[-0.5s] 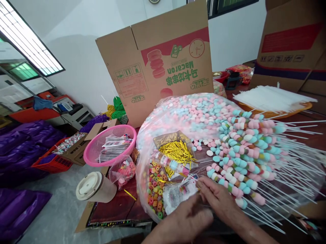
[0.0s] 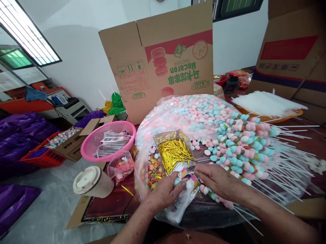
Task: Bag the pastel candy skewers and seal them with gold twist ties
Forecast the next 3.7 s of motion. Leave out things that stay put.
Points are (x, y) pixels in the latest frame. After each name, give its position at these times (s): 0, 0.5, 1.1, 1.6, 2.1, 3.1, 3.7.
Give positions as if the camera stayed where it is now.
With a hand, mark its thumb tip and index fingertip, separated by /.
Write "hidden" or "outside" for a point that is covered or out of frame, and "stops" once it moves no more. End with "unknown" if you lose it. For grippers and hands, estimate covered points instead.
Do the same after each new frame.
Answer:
pastel candy skewer: (176, 180) (178, 188) (168, 191) (161, 194) (165, 199) (165, 198) (179, 163)
clear printed candy bag: (179, 178) (184, 182) (171, 187) (161, 192) (165, 198) (165, 197) (179, 164)
left hand: (184, 186)/(180, 180) (188, 192)/(190, 198) (183, 205)/(186, 203) (165, 176)/(166, 182) (168, 179)/(172, 179) (167, 175)/(166, 173) (137, 168)/(162, 168)
right hand: (197, 172)/(206, 184) (189, 168)/(191, 180) (189, 204)/(192, 218) (184, 157)/(184, 162) (166, 178)/(162, 181) (167, 177)/(172, 185) (172, 178)/(176, 189)

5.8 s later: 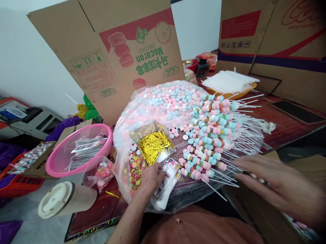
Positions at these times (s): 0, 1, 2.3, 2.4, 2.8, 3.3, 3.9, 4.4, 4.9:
pastel candy skewer: hidden hidden (224, 122) (205, 129) (175, 139) (172, 142) (168, 137) (187, 164) (175, 164)
clear printed candy bag: (167, 175) (169, 171) (178, 168) (178, 169) (170, 168) (169, 169) (165, 164) (161, 166) (167, 166)
left hand: (166, 172)/(165, 172) (172, 178)/(168, 184) (164, 178)/(170, 178) (166, 177)/(171, 179) (169, 173)/(169, 177) (167, 173)/(165, 174) (155, 169)/(156, 184) (148, 166)/(143, 181) (157, 159)/(151, 168)
right hand: (236, 178)/(229, 171) (173, 178)/(179, 181) (204, 155)/(201, 153) (190, 162)/(188, 161) (176, 157)/(183, 167) (174, 159)/(176, 167) (178, 153)/(183, 163) (213, 166)/(207, 171) unknown

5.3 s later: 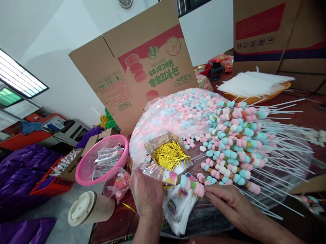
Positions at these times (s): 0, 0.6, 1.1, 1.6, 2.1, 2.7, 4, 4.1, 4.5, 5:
pastel candy skewer: (183, 182) (161, 173) (172, 171) (172, 194) (157, 238) hidden (161, 223) (159, 223) (159, 232) (160, 189)
clear printed candy bag: (173, 179) (158, 171) (173, 172) (175, 191) (159, 235) hidden (161, 221) (159, 220) (159, 229) (160, 190)
right hand: (205, 194)/(210, 209) (191, 197)/(194, 210) (201, 185)/(207, 198) (183, 184)/(184, 188) (174, 206)/(166, 203) (169, 180)/(175, 188) (158, 191)/(164, 167) (157, 192)/(159, 178) (156, 207)/(165, 214) (165, 200)/(168, 204)

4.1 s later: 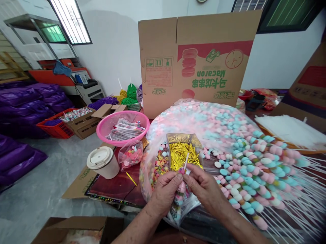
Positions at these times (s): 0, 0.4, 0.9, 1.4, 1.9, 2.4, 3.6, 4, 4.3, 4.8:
pastel candy skewer: (178, 200) (181, 206) (185, 174) (178, 162) (282, 194) hidden hidden hidden hidden hidden
clear printed candy bag: (178, 198) (181, 204) (185, 175) (178, 163) (281, 196) hidden hidden hidden hidden hidden
gold twist tie: (182, 174) (185, 180) hidden hidden hidden hidden hidden hidden hidden hidden
pastel candy skewer: hidden hidden hidden (226, 202) (226, 202) (226, 202) (226, 202) (225, 199) (225, 198) (239, 187)
clear printed candy bag: hidden hidden hidden hidden hidden (193, 182) (204, 186) (206, 187) (203, 184) (203, 178)
left hand: (182, 176)/(182, 191) (186, 184)/(184, 177) (170, 162)/(175, 164) (186, 176)/(190, 173) (217, 207)/(212, 214) (192, 177)/(188, 182) (200, 192)/(193, 199) (202, 195)/(197, 198) (196, 188)/(194, 194) (191, 180)/(196, 183)
right hand: (183, 175)/(182, 165) (184, 185)/(187, 195) (189, 184)/(187, 190) (179, 181)/(185, 195) (267, 199)/(261, 189) (293, 214)/(283, 205) (228, 191)/(236, 205) (219, 190)/(220, 199) (229, 204)/(234, 215) (290, 224)/(265, 204)

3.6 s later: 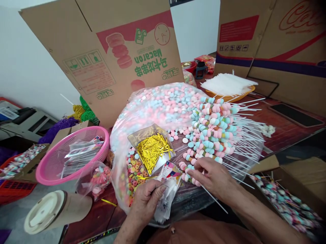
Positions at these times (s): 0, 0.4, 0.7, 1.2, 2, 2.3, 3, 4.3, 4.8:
pastel candy skewer: (190, 175) (190, 175) (190, 175) (193, 163) (187, 170) (185, 174) (155, 167) (141, 161) (152, 177)
clear printed candy bag: (168, 178) (168, 180) (166, 177) (163, 172) (167, 173) (168, 170) (143, 160) (143, 162) (154, 176)
left hand: (164, 187)/(162, 197) (166, 190)/(165, 193) (160, 185)/(161, 192) (151, 183)/(158, 181) (156, 177)/(157, 183) (159, 167)/(159, 167) (147, 148)/(153, 154) (171, 180)/(175, 177) (157, 188)/(154, 180)
right hand: (187, 171)/(197, 179) (175, 178)/(179, 185) (193, 180)/(200, 186) (230, 174)/(212, 168) unknown

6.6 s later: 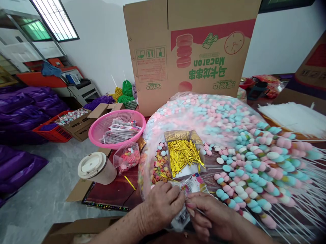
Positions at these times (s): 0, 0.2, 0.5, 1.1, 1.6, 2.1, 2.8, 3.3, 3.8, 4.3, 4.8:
pastel candy skewer: hidden hidden hidden (171, 192) (182, 196) (179, 207) (187, 178) (177, 155) (248, 184) hidden hidden
clear printed candy bag: hidden hidden hidden (172, 190) (182, 194) (179, 205) (187, 179) (177, 155) (247, 185) hidden hidden
gold twist tie: hidden hidden (180, 156) (201, 167) (185, 174) (189, 181) hidden hidden hidden hidden hidden
left hand: (179, 200)/(185, 197) (166, 179)/(168, 179) (170, 172)/(169, 175) (181, 172)/(182, 174) (185, 177)/(188, 180) (188, 185)/(186, 180) (164, 172)/(185, 182) (181, 185)/(177, 171) (217, 205)/(209, 209) (192, 181)/(189, 182) (199, 189)/(194, 190)
right hand: (186, 196)/(192, 210) (184, 165)/(183, 170) (182, 160)/(177, 161) (198, 176)/(192, 175) (190, 178)/(186, 160) (186, 187)/(193, 198) (187, 181)/(190, 195) (183, 180)/(187, 188) (248, 196)/(241, 186) unknown

